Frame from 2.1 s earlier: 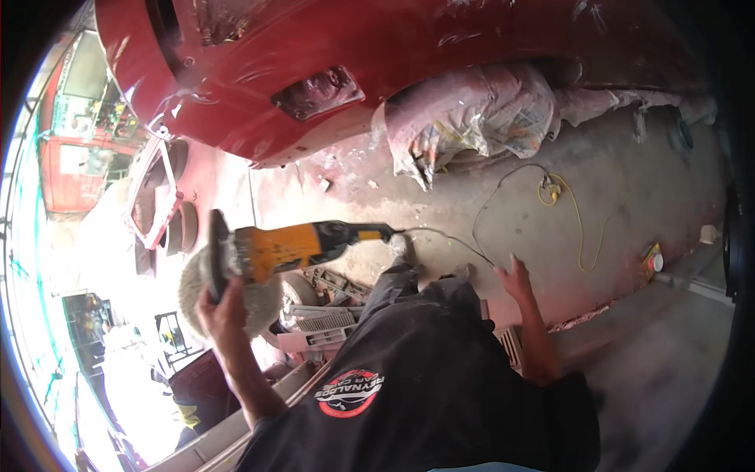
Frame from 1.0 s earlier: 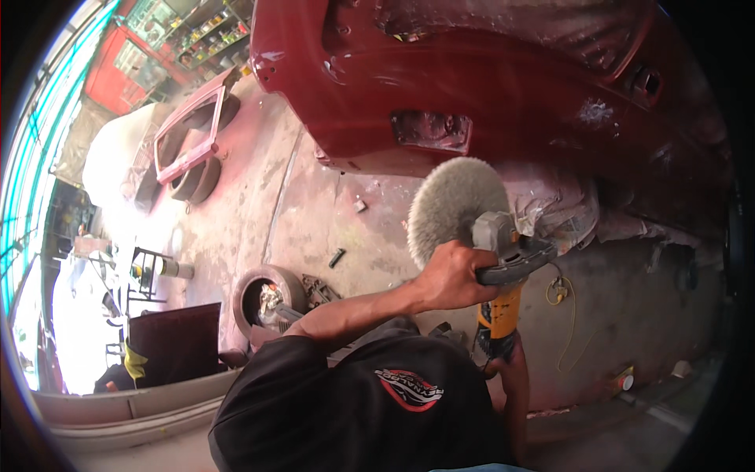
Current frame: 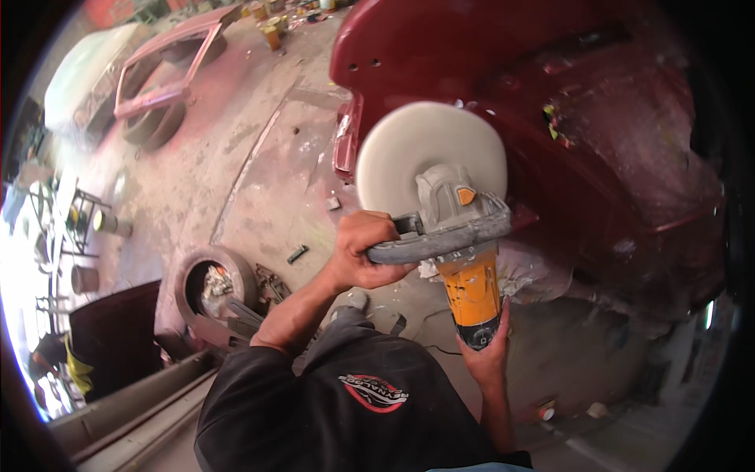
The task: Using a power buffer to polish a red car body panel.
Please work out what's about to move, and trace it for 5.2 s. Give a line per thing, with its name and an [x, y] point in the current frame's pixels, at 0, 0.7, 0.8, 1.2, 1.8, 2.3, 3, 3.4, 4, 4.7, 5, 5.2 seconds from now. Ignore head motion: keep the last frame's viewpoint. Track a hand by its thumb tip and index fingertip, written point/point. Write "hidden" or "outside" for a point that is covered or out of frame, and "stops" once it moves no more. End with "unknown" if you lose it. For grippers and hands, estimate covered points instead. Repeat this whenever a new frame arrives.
orange power buffer with white pad: [458, 236] [346, 183] [348, 181] [403, 162] [410, 207] [533, 250] [447, 207] [374, 173] [471, 148] [340, 155] [281, 108] [284, 52]
left hand: [407, 258]/[386, 250] [277, 206]/[271, 217] [276, 205]/[271, 217] [302, 184]/[298, 175] [342, 238]/[333, 233] [496, 287]/[480, 283] [394, 251]/[388, 245] [314, 227]/[320, 224] [403, 195]/[379, 191] [282, 200]/[283, 206] [215, 153]/[224, 179] [203, 102]/[206, 121]
right hand: [458, 340]/[506, 298] [441, 286]/[461, 212] [440, 285]/[462, 212] [463, 288]/[508, 219] [475, 304]/[504, 247] [549, 340]/[583, 298] [538, 291]/[547, 227] [501, 257]/[495, 175] [547, 260]/[581, 190] [472, 250]/[476, 162] [436, 237]/[438, 124] [437, 230]/[461, 96]

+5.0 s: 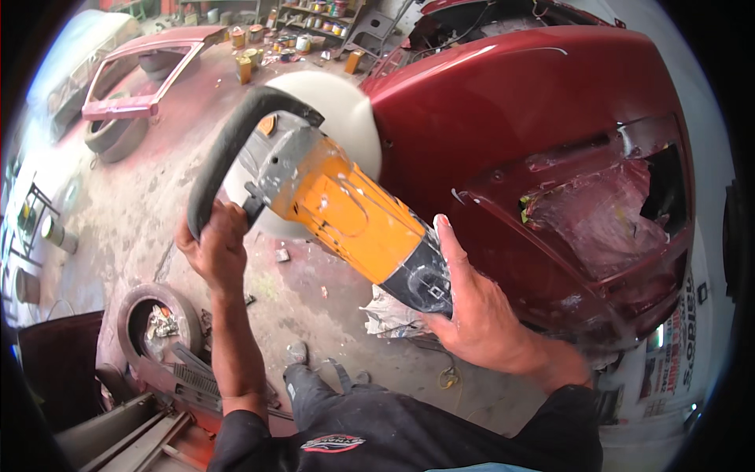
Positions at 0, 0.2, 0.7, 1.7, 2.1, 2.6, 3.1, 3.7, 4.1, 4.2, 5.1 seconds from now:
orange power buffer with white pad: [301, 175] [330, 122] [508, 164] [621, 153] [520, 187] [371, 265] [428, 313] [408, 299] [452, 314] [474, 319] [522, 294]
left hand: [215, 207]/[219, 237] [218, 146]/[216, 170] [396, 147]/[383, 135] [664, 123]/[657, 89] [498, 169]/[481, 122] [333, 296]/[301, 301] [421, 347]/[401, 341] [399, 340]/[375, 332] [438, 348]/[422, 343] [468, 352]/[452, 346] [538, 332]/[510, 324]
right hand: [431, 312]/[448, 217] [442, 310]/[479, 200] [493, 315]/[558, 257] [540, 272]/[593, 239] [487, 302]/[547, 259] [415, 347]/[445, 299] [424, 377]/[461, 350] [414, 373]/[453, 339] [447, 391]/[486, 355] [462, 399]/[501, 364] [529, 392]/[562, 338]

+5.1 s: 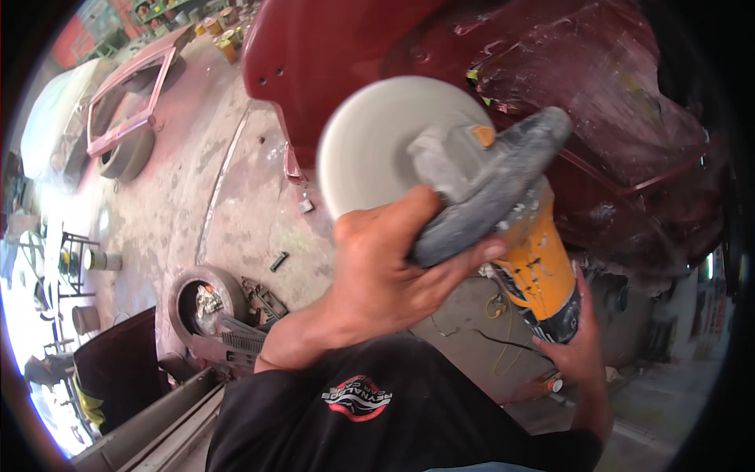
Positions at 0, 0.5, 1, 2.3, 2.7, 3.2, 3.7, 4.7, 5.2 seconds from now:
orange power buffer with white pad: [495, 198] [454, 233] [552, 214] [529, 177] [402, 204] [349, 201] [327, 174] [544, 257] [393, 241]
left hand: [494, 251]/[440, 239] [447, 287]/[404, 274] [574, 271]/[535, 244] [553, 243]/[502, 219] [368, 265]/[347, 271] [324, 256]/[312, 263] [243, 213]/[237, 206] [538, 286]/[552, 271] [373, 273]/[348, 266]
right hand: [538, 333]/[578, 260] [490, 333]/[522, 285] [560, 347]/[598, 283] [579, 326]/[607, 247] [525, 302]/[535, 227] [497, 273]/[479, 194] [431, 280]/[460, 219] [479, 321]/[514, 312] [384, 310]/[428, 287]

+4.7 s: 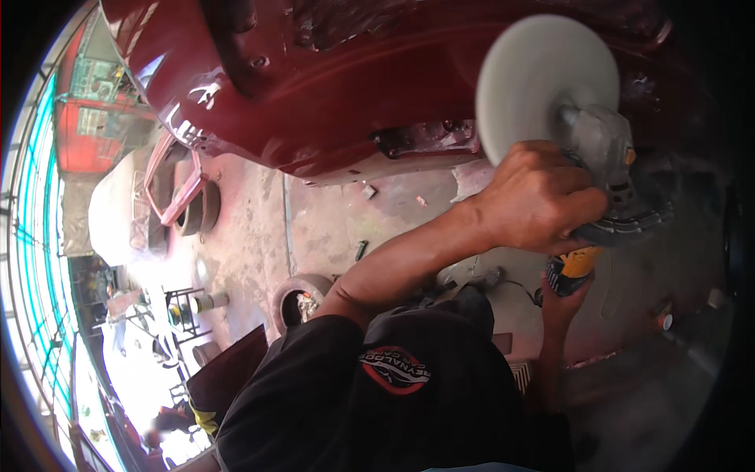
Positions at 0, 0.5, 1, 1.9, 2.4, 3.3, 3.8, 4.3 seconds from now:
orange power buffer with white pad: [590, 183] [397, 217] [322, 215] [352, 216] [460, 206] [570, 205] [495, 211] [554, 191]
left hand: [568, 233]/[577, 211] [349, 264]/[320, 264] [279, 262]/[254, 264] [316, 263]/[307, 258] [447, 239]/[436, 237] [590, 231]/[597, 229] [516, 255]/[520, 256] [589, 254]/[588, 256]
right hand: [541, 277]/[584, 259] [429, 285]/[468, 250] [369, 278]/[402, 243] [356, 288]/[396, 256] [416, 278]/[465, 258] [491, 274]/[528, 258] [424, 282]/[458, 258] [436, 270]/[450, 243]

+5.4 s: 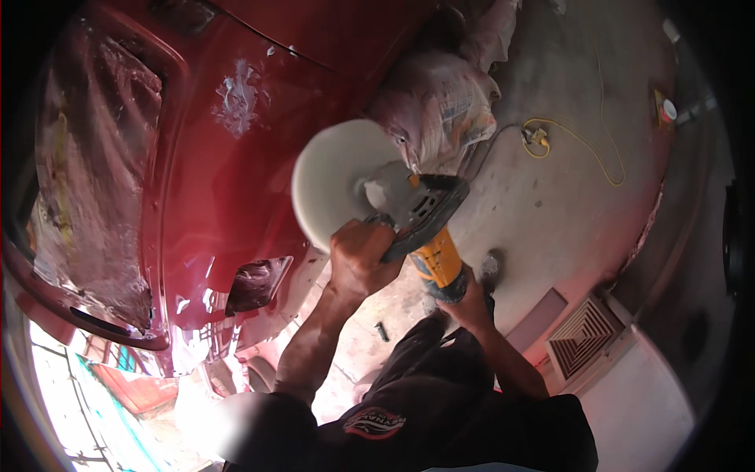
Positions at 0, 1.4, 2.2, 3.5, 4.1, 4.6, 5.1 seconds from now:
orange power buffer with white pad: [410, 215] [394, 250] [438, 165] [445, 161] [365, 291] [428, 179] [396, 250]
left hand: [400, 237]/[387, 246] [365, 292]/[348, 304] [432, 195]/[428, 188] [441, 165]/[442, 153] [356, 321]/[352, 322] [427, 200]/[419, 190] [368, 291]/[347, 304]
right hand: [436, 298]/[453, 260] [450, 307]/[468, 269] [455, 269]/[474, 237] [447, 259]/[464, 232] [401, 345]/[414, 313] [441, 273]/[459, 243] [441, 305]/[462, 272]

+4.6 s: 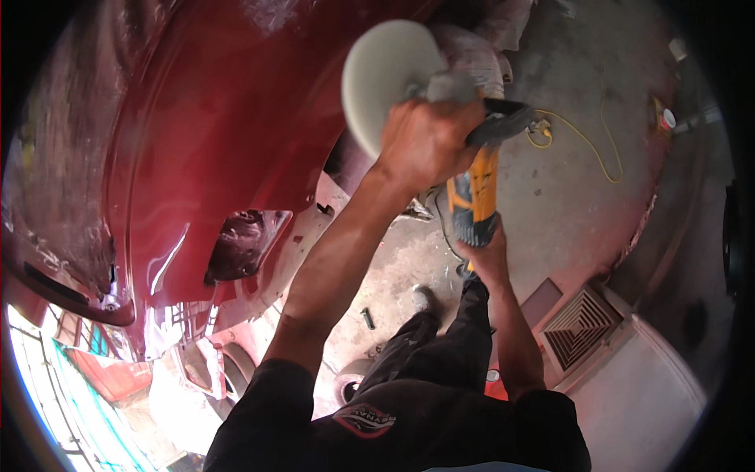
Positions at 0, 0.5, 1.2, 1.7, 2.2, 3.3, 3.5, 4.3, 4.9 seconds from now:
orange power buffer with white pad: [460, 130] [421, 205] [463, 152] [391, 221] [309, 277] [283, 277] [308, 251] [367, 159] [328, 201]
left hand: [471, 142]/[467, 127] [397, 245]/[370, 260] [433, 196]/[425, 194] [376, 269]/[377, 263] [311, 328]/[308, 337] [286, 344]/[287, 342] [313, 315]/[310, 320] [299, 163]/[324, 135] [324, 255]/[311, 261]
right hand: [458, 242]/[478, 211] [458, 278]/[483, 241] [487, 248]/[513, 209] [411, 306]/[430, 275] [318, 333]/[333, 302] [316, 341]/[330, 299] [331, 327]/[346, 290] [356, 233]/[383, 187] [370, 295]/[391, 246]

